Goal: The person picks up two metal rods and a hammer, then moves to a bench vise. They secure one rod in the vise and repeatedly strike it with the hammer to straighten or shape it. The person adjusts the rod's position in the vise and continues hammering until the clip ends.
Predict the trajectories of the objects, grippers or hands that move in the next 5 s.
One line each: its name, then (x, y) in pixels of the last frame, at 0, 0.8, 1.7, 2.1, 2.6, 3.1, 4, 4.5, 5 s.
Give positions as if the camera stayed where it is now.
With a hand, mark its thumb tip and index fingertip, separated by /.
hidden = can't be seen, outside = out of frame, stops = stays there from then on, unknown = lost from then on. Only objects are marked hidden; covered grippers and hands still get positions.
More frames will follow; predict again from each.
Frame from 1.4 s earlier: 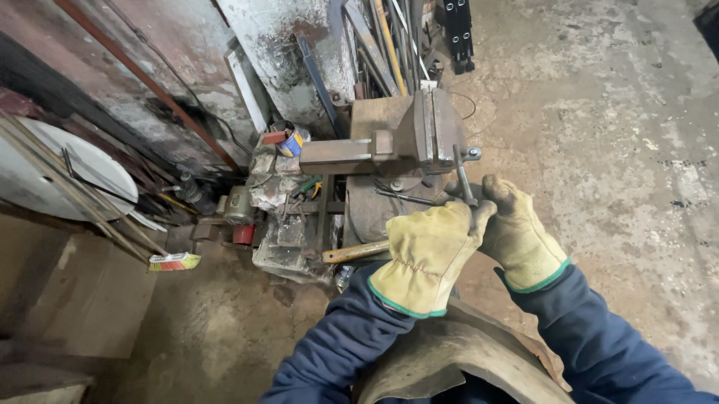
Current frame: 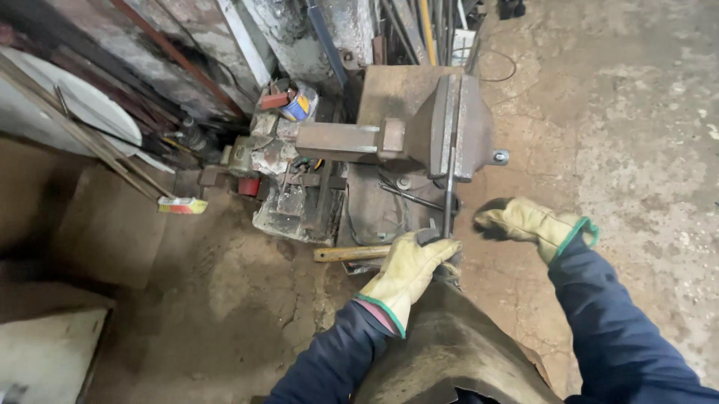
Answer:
wooden-handled hammer: (376, 252) (376, 252) (376, 252) (395, 252) (395, 259) (496, 298) (468, 307) (465, 306) (486, 308)
steel vise handle: (500, 157) (491, 197) (505, 108) (505, 109) (509, 100) stops
left hand: (453, 244)/(454, 244) (454, 238)/(456, 233) (463, 256)/(457, 248) (354, 250)/(346, 229) (349, 273)/(343, 275) (435, 348)/(412, 315) (365, 263)/(335, 242) (365, 264)/(331, 242) (366, 266)/(338, 247)
right hand: (481, 220)/(479, 219) (491, 217)/(492, 227) (518, 32)/outside (502, 43)/(512, 30) (515, 282)/(524, 289) (486, 302)/(476, 294) (508, 287)/(482, 288) (476, 285)/(457, 289) (496, 283)/(477, 290)

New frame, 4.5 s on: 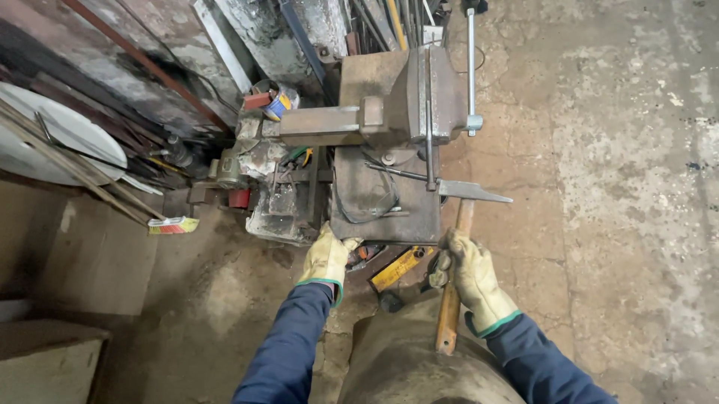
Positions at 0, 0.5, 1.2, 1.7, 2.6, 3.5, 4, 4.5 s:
dark metal rod: (429, 144) (429, 144) (429, 144) (429, 144) (429, 146) (430, 148) (427, 214) (420, 228)
wooden-handled hammer: (457, 264) (477, 263) (464, 259) (396, 254) (377, 236) stops
steel vise handle: (471, 67) (471, 67) (471, 67) (471, 67) (468, 80) (464, 139) stops
left hand: (359, 238)/(325, 224) (360, 241)/(332, 228) (359, 244)/(324, 243) (363, 282)/(348, 268) (440, 193)/(427, 191) (444, 184)/(431, 196) (437, 262)/(425, 262) (446, 274)/(417, 268)
right hand: (462, 236)/(447, 246) (481, 232)/(466, 244) (465, 232)/(453, 245) (412, 245)/(401, 253) (454, 36)/(452, 48) (479, 209)/(477, 220) (441, 189)/(423, 199) (448, 191)/(408, 207)

